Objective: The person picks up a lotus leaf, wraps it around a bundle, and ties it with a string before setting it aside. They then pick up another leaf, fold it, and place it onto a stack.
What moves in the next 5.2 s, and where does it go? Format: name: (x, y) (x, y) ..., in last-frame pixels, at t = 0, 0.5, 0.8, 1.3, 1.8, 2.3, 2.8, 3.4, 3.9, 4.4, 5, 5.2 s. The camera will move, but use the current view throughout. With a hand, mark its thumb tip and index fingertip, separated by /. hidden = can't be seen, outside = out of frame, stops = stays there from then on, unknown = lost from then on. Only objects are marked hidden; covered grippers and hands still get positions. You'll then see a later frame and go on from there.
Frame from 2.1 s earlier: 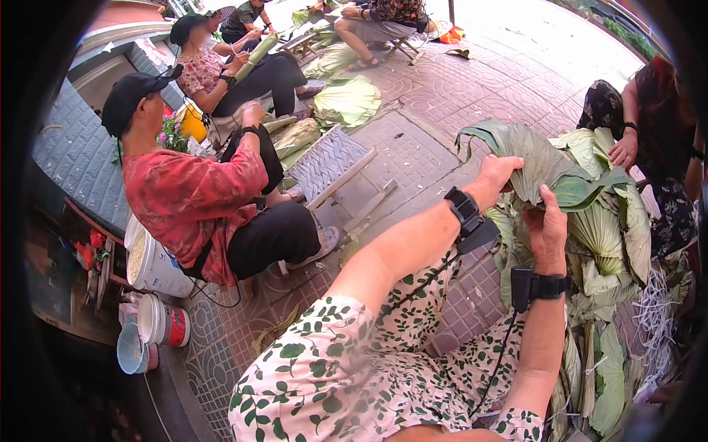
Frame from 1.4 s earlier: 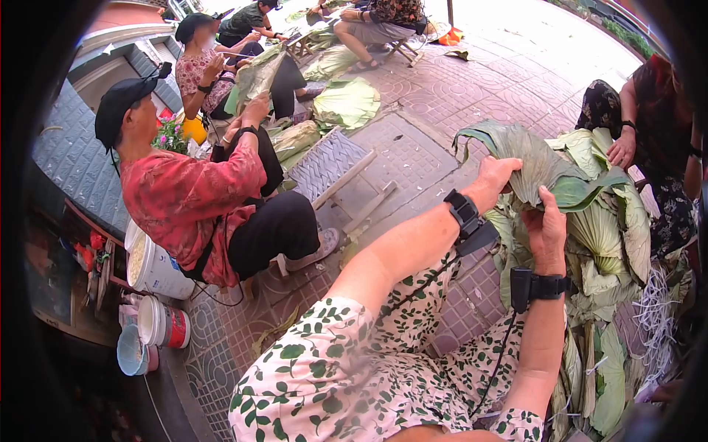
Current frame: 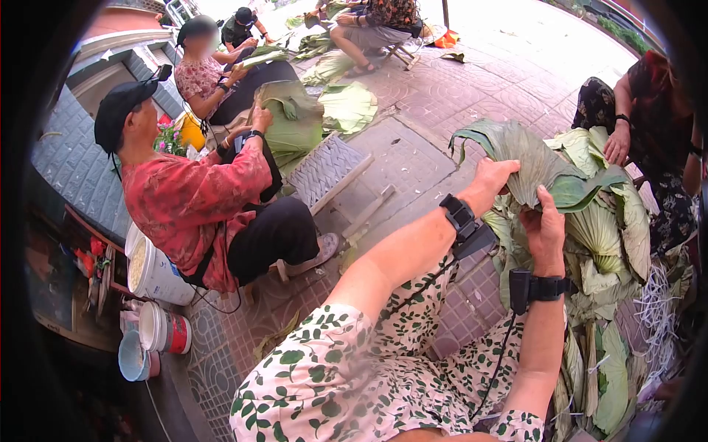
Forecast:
fan-shaped green lotus leaves: (533, 164) (541, 165) (559, 166) (662, 288) hidden (600, 207) (595, 204) stops
left hand: (518, 165)/(517, 161) (521, 163)/(520, 161) (536, 175)/(535, 163) (545, 228)/(545, 227) (555, 271)/(559, 268) (548, 266)/(551, 260) (520, 253)/(524, 247) (515, 257)/(516, 253) (532, 274)/(534, 268) (530, 270)/(532, 265) (524, 268)/(525, 262) (524, 265)/(527, 261)
right hand: (541, 187)/(542, 179) (543, 187)/(546, 180) (557, 201)/(560, 187) (647, 313)/(657, 304) (676, 275)/(691, 265) (594, 266)/(604, 244) (631, 182)/(643, 147) (647, 205)/(651, 149) (680, 219)/(689, 169) (679, 191)/(684, 148) (682, 216)/(685, 161) unknown

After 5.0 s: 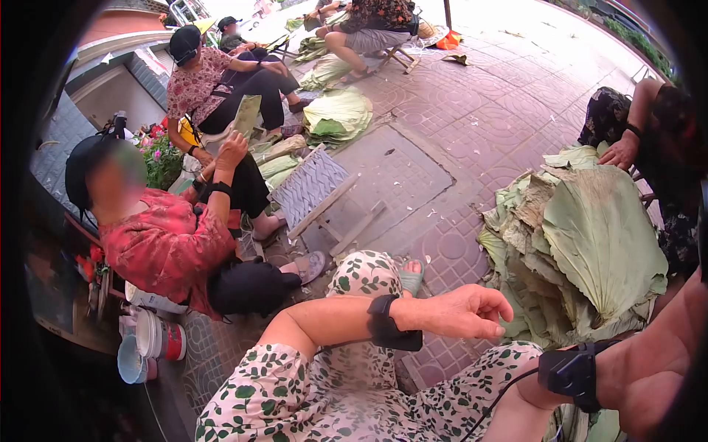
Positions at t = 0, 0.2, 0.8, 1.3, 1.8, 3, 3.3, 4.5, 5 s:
left hand: (500, 333)/(506, 321) (500, 332)/(507, 322) (515, 339)/(526, 326) (522, 365)/(534, 351) (529, 365)/(531, 352) (514, 370)/(499, 363) stops

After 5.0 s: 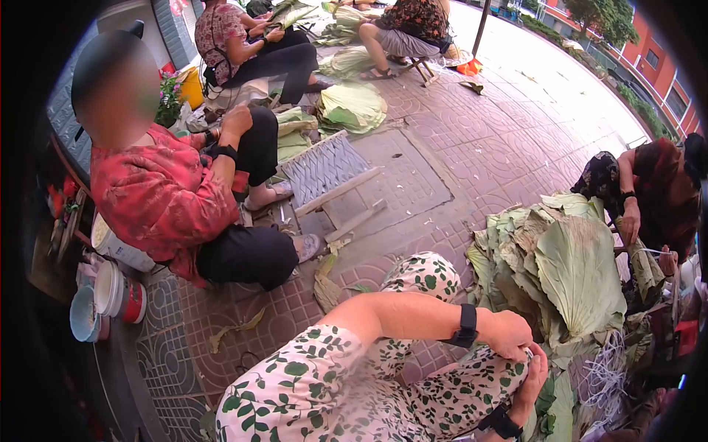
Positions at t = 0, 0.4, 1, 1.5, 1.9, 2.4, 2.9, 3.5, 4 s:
left hand: (519, 357)/(509, 352) (520, 356)/(510, 349) (537, 363)/(540, 350) (536, 356)/(530, 350) (533, 352)/(523, 345) (530, 351)/(524, 345) (524, 353)/(518, 346) (491, 346)/(495, 339) (503, 351)/(515, 348)
right hand: (538, 355)/(531, 345) (538, 356)/(532, 345) (542, 377)/(539, 365) (487, 421)/(491, 418) (478, 431)/(479, 431) (494, 418)/(493, 419) (510, 409)/(506, 410) (520, 405)/(517, 404) (525, 409)/(523, 412)

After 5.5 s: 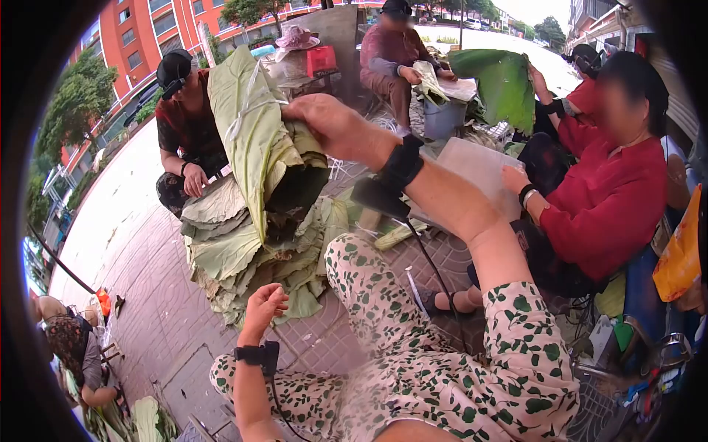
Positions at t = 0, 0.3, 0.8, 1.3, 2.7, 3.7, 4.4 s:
rolled lotus leaf bundle: (263, 138) (245, 207) (232, 242) (224, 248) (227, 248) (232, 244) (227, 250)
white tying string: (246, 108) (241, 199) (239, 244) (239, 251) (246, 256) (250, 245) (248, 246)
left hand: (282, 290)/(282, 289) (217, 261)/(244, 253) (235, 255)/(246, 250) (239, 260)/(238, 257) (241, 270)/(238, 267) stops
right hand: (282, 111)/(270, 114) (257, 199)/(259, 205) (250, 239)/(246, 242) (242, 237)/(241, 233) (253, 215)/(256, 217) (248, 202)/(253, 207) (249, 211)/(250, 213)

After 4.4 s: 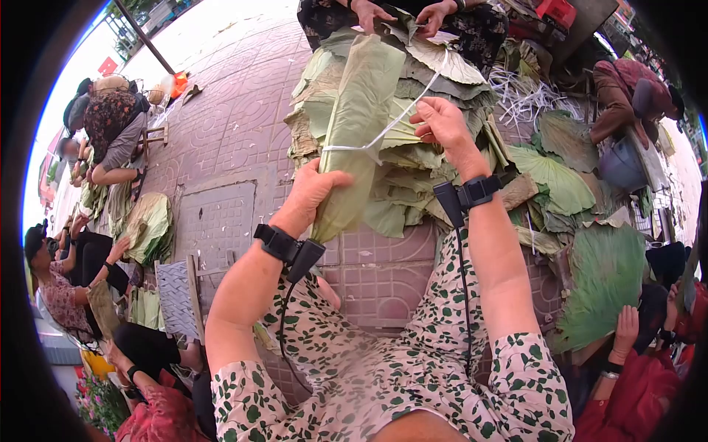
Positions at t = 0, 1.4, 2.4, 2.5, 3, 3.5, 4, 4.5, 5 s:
rolled lotus leaf bundle: (356, 135) (316, 126) (321, 114) (325, 112) (321, 117) (300, 103) (346, 80) (329, 106) (322, 106)
white tying string: (382, 135) (351, 113) (507, 283) hidden hidden hidden hidden hidden hidden
left hand: (351, 177)/(349, 164) (313, 149)/(323, 144) (314, 133)/(327, 125) (319, 133)/(332, 127) (315, 144)/(335, 137) (293, 147)/(322, 130) (334, 124)/(342, 125) (317, 137)/(336, 135) (303, 130)/(326, 126)
right hand: (419, 104)/(417, 105) (410, 119)/(416, 119) (518, 295)/(520, 297) (503, 320)/(507, 320) (550, 225)/(550, 208) (356, 140)/(349, 132) (386, 122)/(383, 110) (386, 126)/(384, 109) (378, 146)/(380, 113)

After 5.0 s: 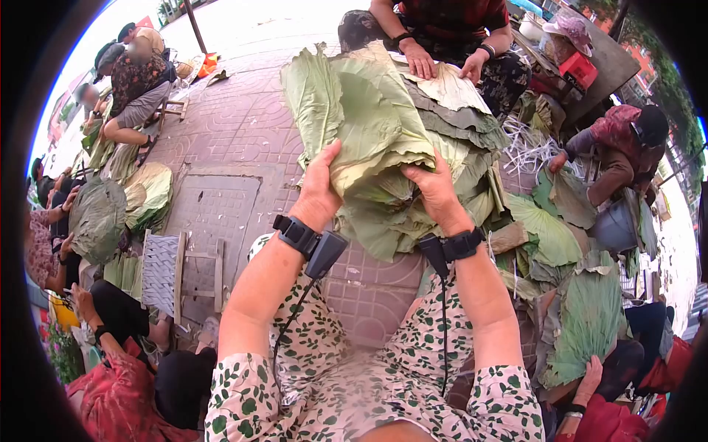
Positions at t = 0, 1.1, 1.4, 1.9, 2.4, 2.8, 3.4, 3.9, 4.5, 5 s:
rolled lotus leaf bundle: (360, 122) (366, 108) (356, 120) (351, 112) (368, 110) (343, 116) (343, 108) (375, 109) (392, 102) (400, 101)
left hand: (338, 139)/(357, 141) (332, 142)/(343, 141) (330, 140)/(342, 140) (348, 154)/(343, 148) (351, 148)/(341, 136) (348, 152)/(337, 139) (361, 155)/(350, 138) (351, 145)/(359, 142) stops
right hand: (401, 168)/(407, 140) (413, 154)/(415, 139) (410, 152)/(406, 139) (404, 148)/(396, 140) (424, 141)/(402, 133) (409, 146)/(392, 142) (405, 149)/(401, 142) (418, 145)/(391, 140) stops

